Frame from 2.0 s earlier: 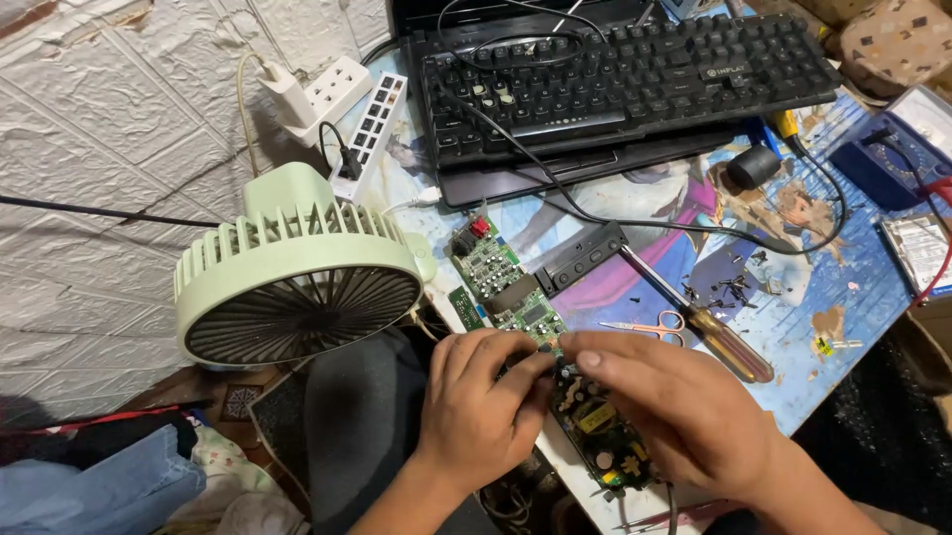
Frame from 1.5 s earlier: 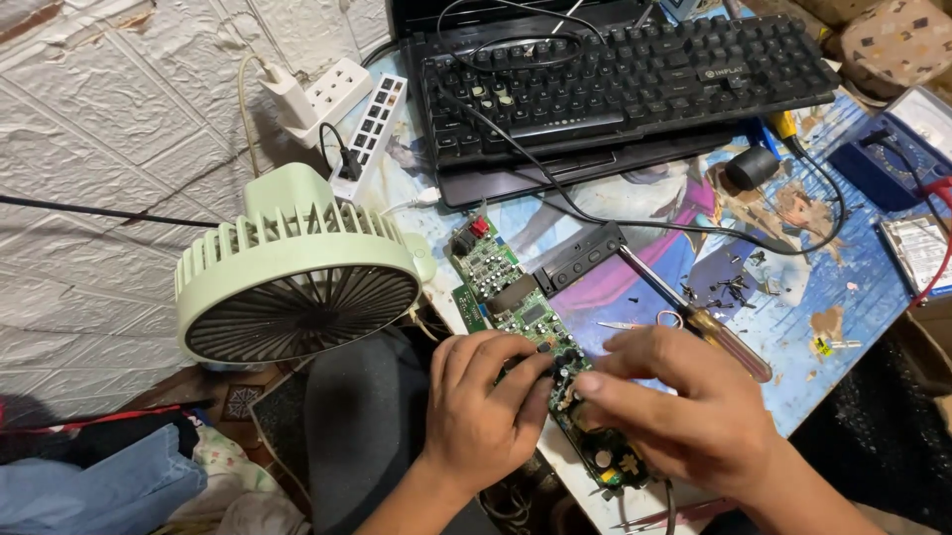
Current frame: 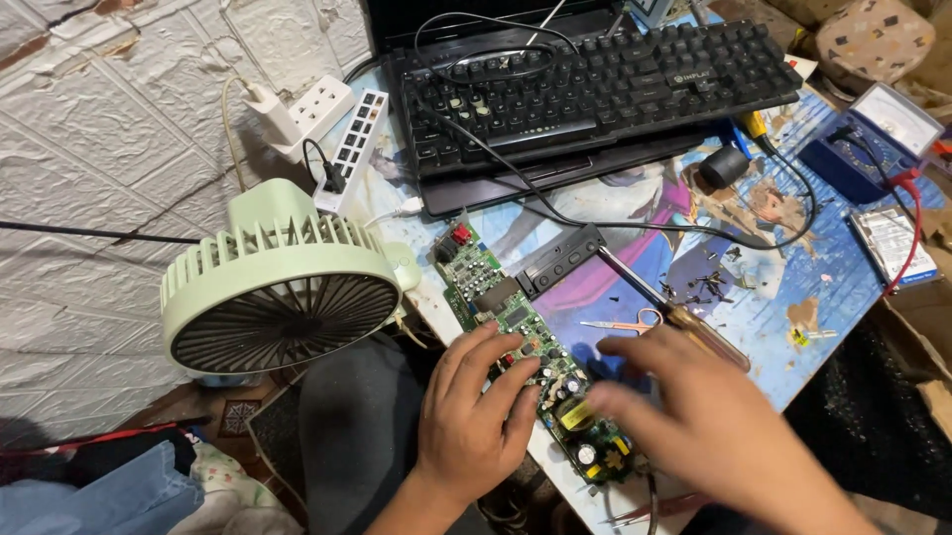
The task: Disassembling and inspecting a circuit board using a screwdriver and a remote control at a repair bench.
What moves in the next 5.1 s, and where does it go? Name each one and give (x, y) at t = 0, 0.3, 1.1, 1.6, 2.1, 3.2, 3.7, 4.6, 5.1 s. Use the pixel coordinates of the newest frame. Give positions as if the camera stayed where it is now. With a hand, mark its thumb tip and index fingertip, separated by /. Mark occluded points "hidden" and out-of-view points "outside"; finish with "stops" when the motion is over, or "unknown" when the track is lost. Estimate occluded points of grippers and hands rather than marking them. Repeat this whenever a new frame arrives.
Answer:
long green circuit board: (535, 349) (531, 348) (538, 314) (589, 277) (600, 285) (595, 265) (601, 258) (578, 252) (603, 256)
small red screwdriver: hidden hidden hidden hidden hidden (704, 349) (699, 368) (678, 368) (755, 415)
left hand: (535, 385)/(537, 363) (534, 390)/(538, 359) (540, 386)/(534, 367) (551, 393)/(560, 376) (545, 397)/(553, 385) (612, 354)/(614, 316) (656, 377)/(628, 324) (640, 349)/(621, 276) (674, 379)/(648, 297)
right hand: (590, 397)/(598, 351) (548, 432)/(580, 356) (611, 378)/(624, 368) (639, 386)/(666, 327) (638, 377)/(658, 309) (696, 362)/(660, 301) (681, 370)/(660, 355) (663, 374)/(631, 347) (736, 372)/(697, 317)

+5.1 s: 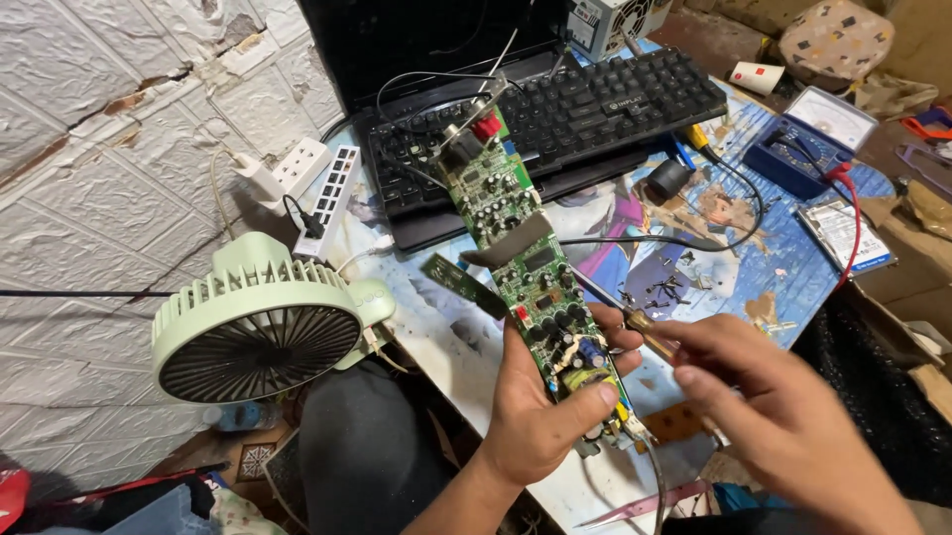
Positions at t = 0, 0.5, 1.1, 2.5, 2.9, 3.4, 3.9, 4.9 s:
long green circuit board: (538, 279) (515, 291) (481, 304) (585, 282) (549, 284) (535, 295) (530, 297) (530, 303)
small red screwdriver: (704, 416) (696, 367) (689, 319) (725, 323) stops
left hand: (611, 387)/(584, 313) (575, 380)/(541, 308) (546, 376)/(507, 310) (625, 390)/(559, 281) (608, 383)/(533, 282) (613, 397)/(517, 288) (605, 391)/(511, 292) (604, 392)/(511, 297)
right hand: (679, 376)/(644, 327) (725, 347)/(703, 335) (693, 317)/(690, 305) (618, 430)/(643, 305) (634, 428)/(631, 306) (633, 395)/(624, 312) (634, 383)/(627, 301) (643, 378)/(623, 301)

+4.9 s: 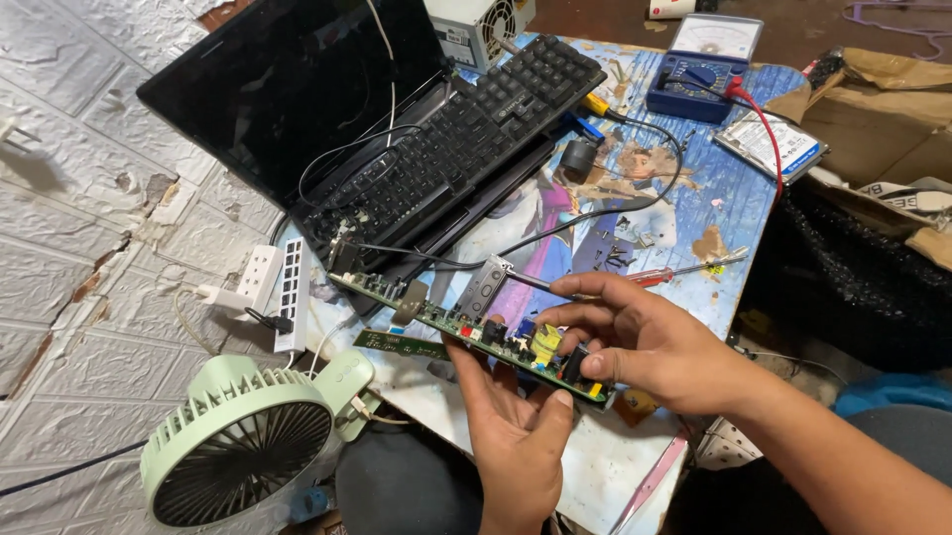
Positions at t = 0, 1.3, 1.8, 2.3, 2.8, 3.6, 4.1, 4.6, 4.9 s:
long green circuit board: (467, 328) (461, 339) (458, 338) (416, 339) (412, 350) (414, 370) (419, 356) (428, 342) (419, 368)
left hand: (560, 387)/(454, 327) (566, 397)/(449, 344) (569, 400)/(448, 348) (454, 394)/(449, 333) (475, 393)/(458, 340) (484, 408)/(456, 347) (495, 393)/(454, 339) (467, 387)/(460, 331) (456, 400)/(452, 348)
right hand: (587, 362)/(557, 292) (586, 362)/(554, 294) (586, 365)/(554, 297) (541, 452)/(519, 394) (529, 518)/(485, 513) outside/(528, 506) (537, 506)/(537, 492) (529, 510)/(530, 507) (562, 517)/(531, 498)

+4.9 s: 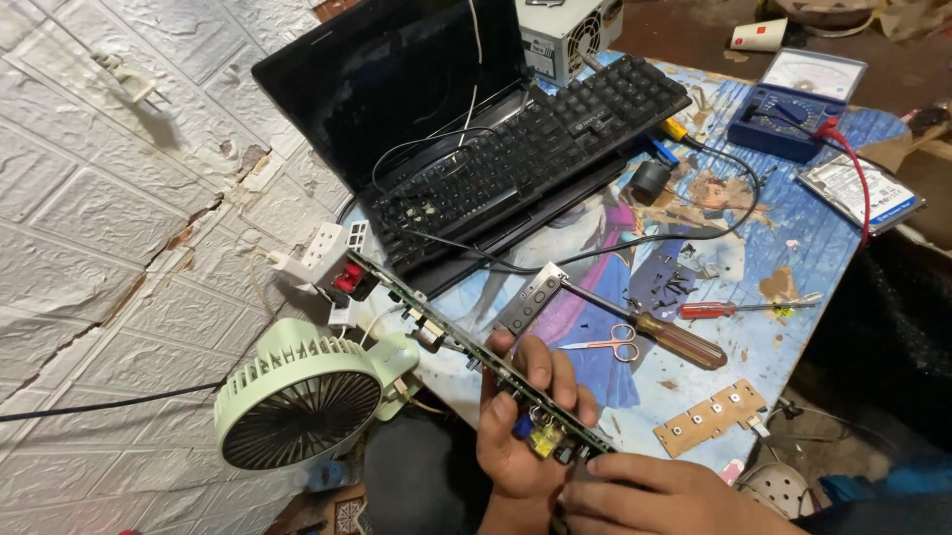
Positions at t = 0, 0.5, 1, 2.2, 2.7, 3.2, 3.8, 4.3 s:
long green circuit board: (473, 360) (467, 363) (464, 365) (453, 375) (480, 337) (494, 328) (493, 346) (503, 349)
large screwdriver with amber handle: (641, 321) (641, 321) (641, 321) (641, 321) (641, 321) (634, 323) (656, 324) (655, 306)
left hand: (508, 396)/(510, 345) (507, 408)/(515, 379) (509, 406)/(515, 379) (503, 414)/(516, 387) (546, 410)/(533, 346) (546, 383)/(493, 315) (460, 360)/(498, 321) (478, 351)/(515, 326)
right hand: (595, 531)/(565, 506) outside/(563, 514) outside/(562, 506) (610, 485)/(574, 484) (592, 512)/(588, 479) (654, 368)/(649, 345) (678, 344)/(690, 317) (687, 329)/(684, 304)

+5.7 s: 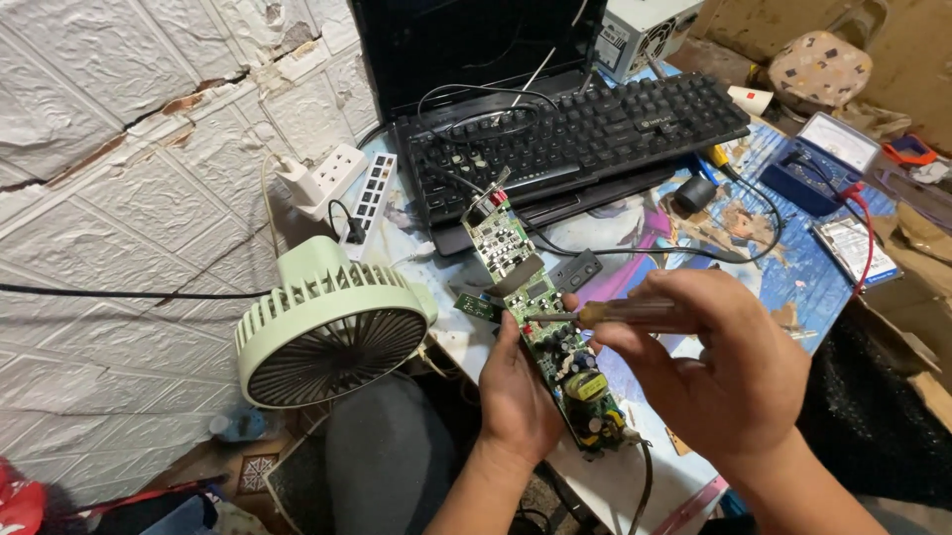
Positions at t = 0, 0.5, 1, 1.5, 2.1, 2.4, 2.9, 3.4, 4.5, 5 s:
large screwdriver with amber handle: (602, 314) (580, 310) (584, 303) (586, 304) (590, 299) (593, 293) (592, 290) (586, 288) (594, 289) (596, 285)
left hand: (507, 313)/(560, 296) (512, 308)/(566, 290) (507, 309)/(542, 302) (510, 305)/(563, 295) stops
right hand: (604, 332)/(661, 279) (600, 323)/(586, 289) (562, 325)/(612, 268) (614, 316)/(610, 278) (635, 306)/(624, 259) (634, 308)/(638, 239) (634, 292)/(640, 242) (631, 295)/(634, 241) (633, 294)/(665, 213) (620, 295)/(655, 218)

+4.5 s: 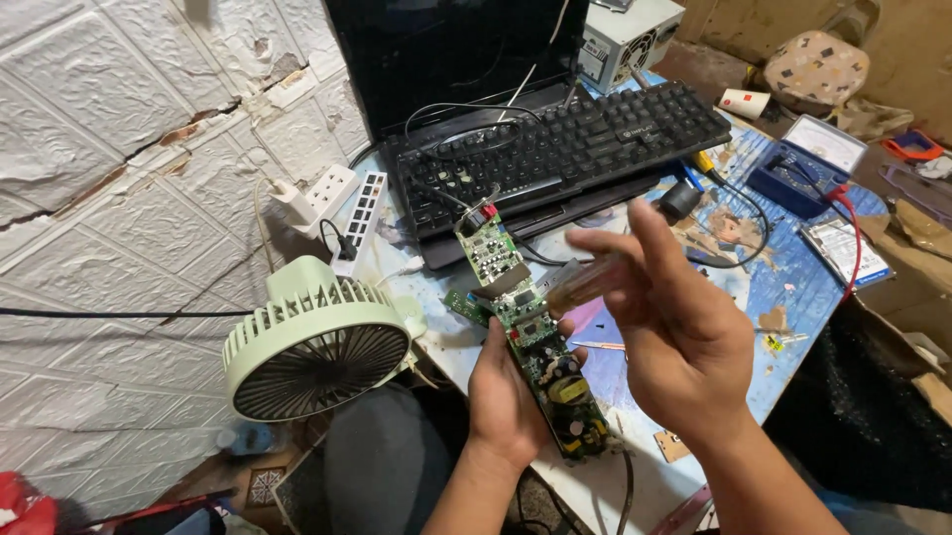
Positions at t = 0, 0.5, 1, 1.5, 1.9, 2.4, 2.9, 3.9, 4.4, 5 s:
large screwdriver with amber handle: (567, 294) (569, 290) (569, 297) (575, 292) (609, 293) (634, 325) (625, 327) (604, 350) (599, 346) (598, 330)
left hand: (495, 317)/(550, 306) (491, 316)/(549, 306) (494, 317)/(551, 299) (491, 317)/(552, 309) (492, 317)/(552, 304) (490, 317)/(539, 301) (489, 318)/(539, 302) (488, 317)/(538, 306) (491, 319)/(522, 305) (485, 317)/(507, 314)
right hand: (606, 298)/(629, 219) (593, 299)/(620, 225) (581, 316)/(610, 232) (610, 295)/(635, 215) (643, 301)/(688, 220) (671, 333)/(714, 258) (666, 331)/(697, 261) (630, 379)/(638, 304) (611, 357)/(608, 304) (606, 356)/(596, 293)

